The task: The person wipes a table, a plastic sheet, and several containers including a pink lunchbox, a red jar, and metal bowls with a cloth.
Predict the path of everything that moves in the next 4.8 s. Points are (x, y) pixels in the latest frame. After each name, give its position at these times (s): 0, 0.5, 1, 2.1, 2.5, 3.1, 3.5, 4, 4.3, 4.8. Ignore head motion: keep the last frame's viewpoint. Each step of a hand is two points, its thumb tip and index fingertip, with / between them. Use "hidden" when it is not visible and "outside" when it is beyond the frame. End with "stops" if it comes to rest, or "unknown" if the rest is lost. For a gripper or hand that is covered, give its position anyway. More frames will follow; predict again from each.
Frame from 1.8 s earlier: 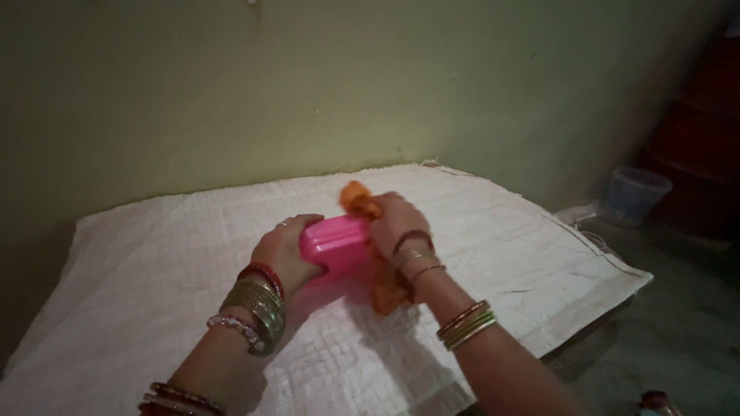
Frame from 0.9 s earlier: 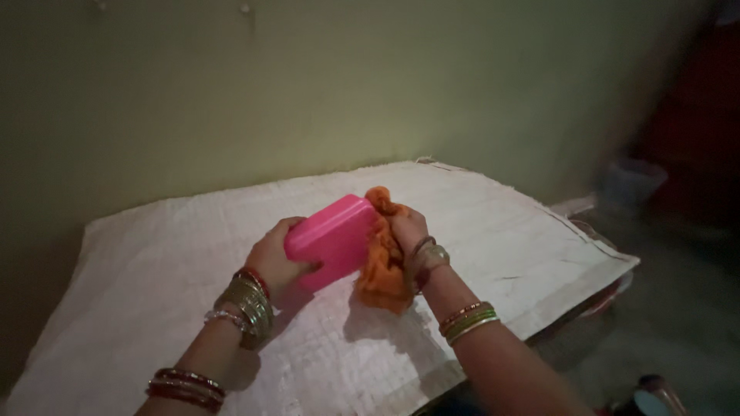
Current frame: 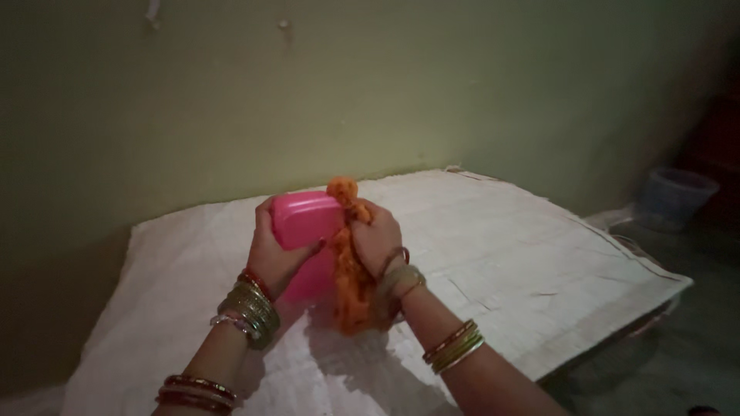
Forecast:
pink lunchbox: (310, 240) (288, 244) (263, 237) (267, 248) (262, 239) (293, 228) (341, 197) (339, 206) (346, 204) (345, 203)
orange cloth: (353, 260) (349, 286) (318, 280) (304, 281) (293, 282) (386, 276) (392, 283) (393, 255) stops
left hand: (322, 243)/(283, 199) (299, 239)/(248, 196) (235, 213)/(225, 202) (238, 217)/(244, 212) (248, 213)/(250, 204) (279, 219)/(273, 194) (323, 219)/(335, 181) (313, 216)/(331, 183) (337, 208)/(338, 190) (339, 215)/(342, 188)
right hand: (358, 218)/(349, 208) (332, 243)/(323, 232) (300, 261)/(288, 229) (302, 261)/(297, 229) (288, 280)/(279, 253) (386, 260)/(382, 238) (341, 232)/(354, 209) (342, 237)/(359, 200) (341, 239)/(358, 215) (343, 241)/(361, 221)

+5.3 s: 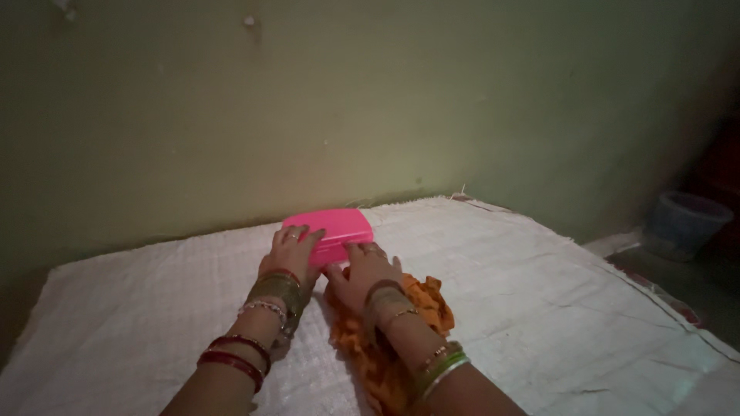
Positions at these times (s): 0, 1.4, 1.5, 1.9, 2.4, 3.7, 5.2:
pink lunchbox: (328, 233) (302, 227) stops
left hand: (318, 268)/(322, 230) (300, 253)/(301, 224) (285, 262)/(287, 232) (148, 326)/(164, 288) outside unknown
right hand: (327, 266)/(347, 241) (316, 272)/(330, 259) (311, 272)/(323, 260) (176, 325)/(191, 296) outside unknown

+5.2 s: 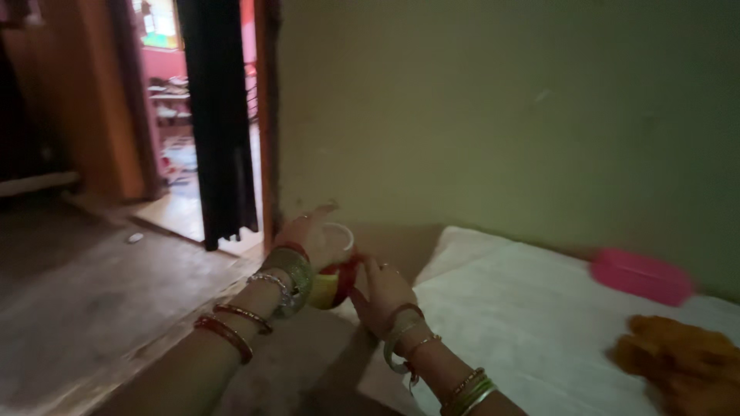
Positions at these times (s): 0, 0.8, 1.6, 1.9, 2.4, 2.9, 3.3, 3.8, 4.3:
orange cloth: (684, 364) (684, 364) outside (737, 395) (686, 293) (652, 304) (639, 292) (708, 371) (705, 352)
red jar with white lid: (330, 272) (553, 298) (604, 313) (598, 311) (598, 317) (601, 317) (597, 332) (603, 316) (648, 331)
left hand: (349, 247)/(333, 209) (591, 291)/(560, 237) (635, 310)/(599, 251) (634, 309)/(590, 248) (617, 320)/(578, 255) (621, 315)/(609, 271) (607, 318)/(607, 294) (622, 306)/(579, 265) (652, 296)/(642, 285)
right hand: (352, 291)/(363, 256) (571, 323)/(592, 290) (688, 384)/outside (680, 383)/(695, 369) (686, 281)/(667, 252) (638, 279)/(622, 255) (613, 281)/(609, 259) (730, 340)/(724, 311) outside/(711, 292)

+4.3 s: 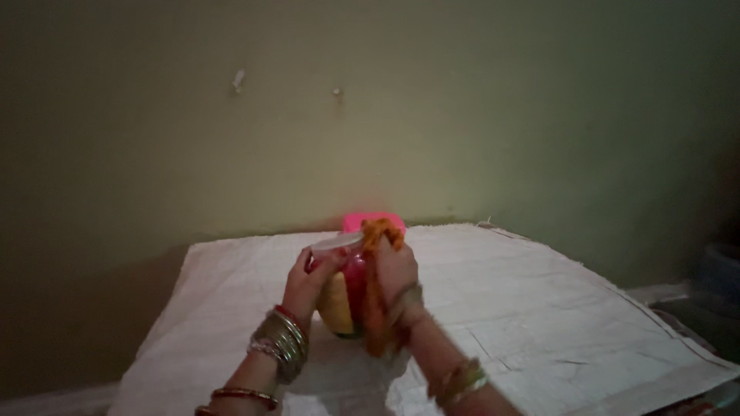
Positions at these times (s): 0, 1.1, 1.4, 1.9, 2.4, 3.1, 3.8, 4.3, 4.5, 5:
orange cloth: (379, 283) (378, 289) (387, 300) (374, 298) (374, 311) (359, 307) (376, 302) (380, 286) (384, 282) (382, 278)
red jar with white lid: (342, 287) (348, 266) (351, 283) (343, 258) (340, 273) (320, 276) (309, 253) (309, 251) (313, 243) (325, 232)
left hand: (335, 258)/(331, 249) (342, 244)/(334, 241) (350, 250)/(343, 247) (326, 235)/(324, 234) (331, 237)/(322, 248) (307, 235)/(308, 240) (323, 228)/(285, 216) (330, 229)/(290, 219) (334, 223)/(294, 212) (344, 219)/(310, 202)
right hand: (379, 230)/(369, 237) (368, 275)/(392, 257) (397, 239)/(389, 247) (350, 277)/(368, 258) (392, 269)/(374, 271) (355, 258)/(360, 249) (364, 284)/(364, 245) (333, 302)/(366, 263) (336, 300)/(369, 266) (341, 299)/(369, 268)

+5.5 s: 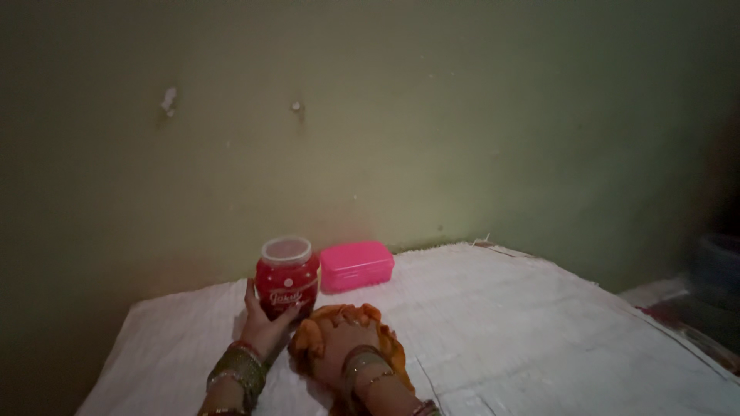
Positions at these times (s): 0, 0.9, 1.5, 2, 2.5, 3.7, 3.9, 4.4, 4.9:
orange cloth: (347, 347) (358, 326) (357, 324) (347, 350) (327, 364) stops
red jar with white lid: (288, 281) (307, 260) (304, 256) (304, 248) stops
left hand: (299, 303)/(251, 276) (320, 282)/(274, 257) (323, 283)/(290, 276) (265, 342)/(252, 303) outside/(139, 382) unknown
right hand: (304, 369)/(324, 326) (311, 338)/(335, 295) (308, 339)/(332, 296) (288, 355)/(312, 294) outside/(139, 389) unknown

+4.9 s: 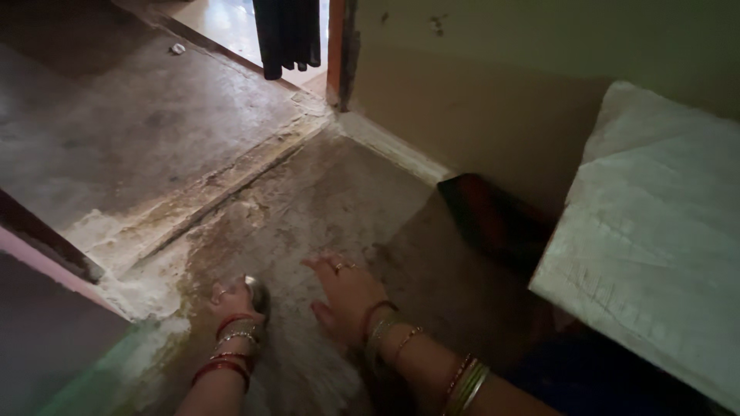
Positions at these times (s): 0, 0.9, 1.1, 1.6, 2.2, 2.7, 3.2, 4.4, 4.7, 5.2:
round steel pot: (246, 299) (415, 142) (524, 90) outside outside outside outside outside outside outside
left hand: (257, 283)/(219, 279) (433, 160)/(388, 92) (520, 119)/(492, 32) outside outside outside outside outside outside outside
right hand: (316, 306)/(308, 261) (482, 200)/(489, 130) (570, 161)/(586, 90) outside outside outside outside outside outside outside

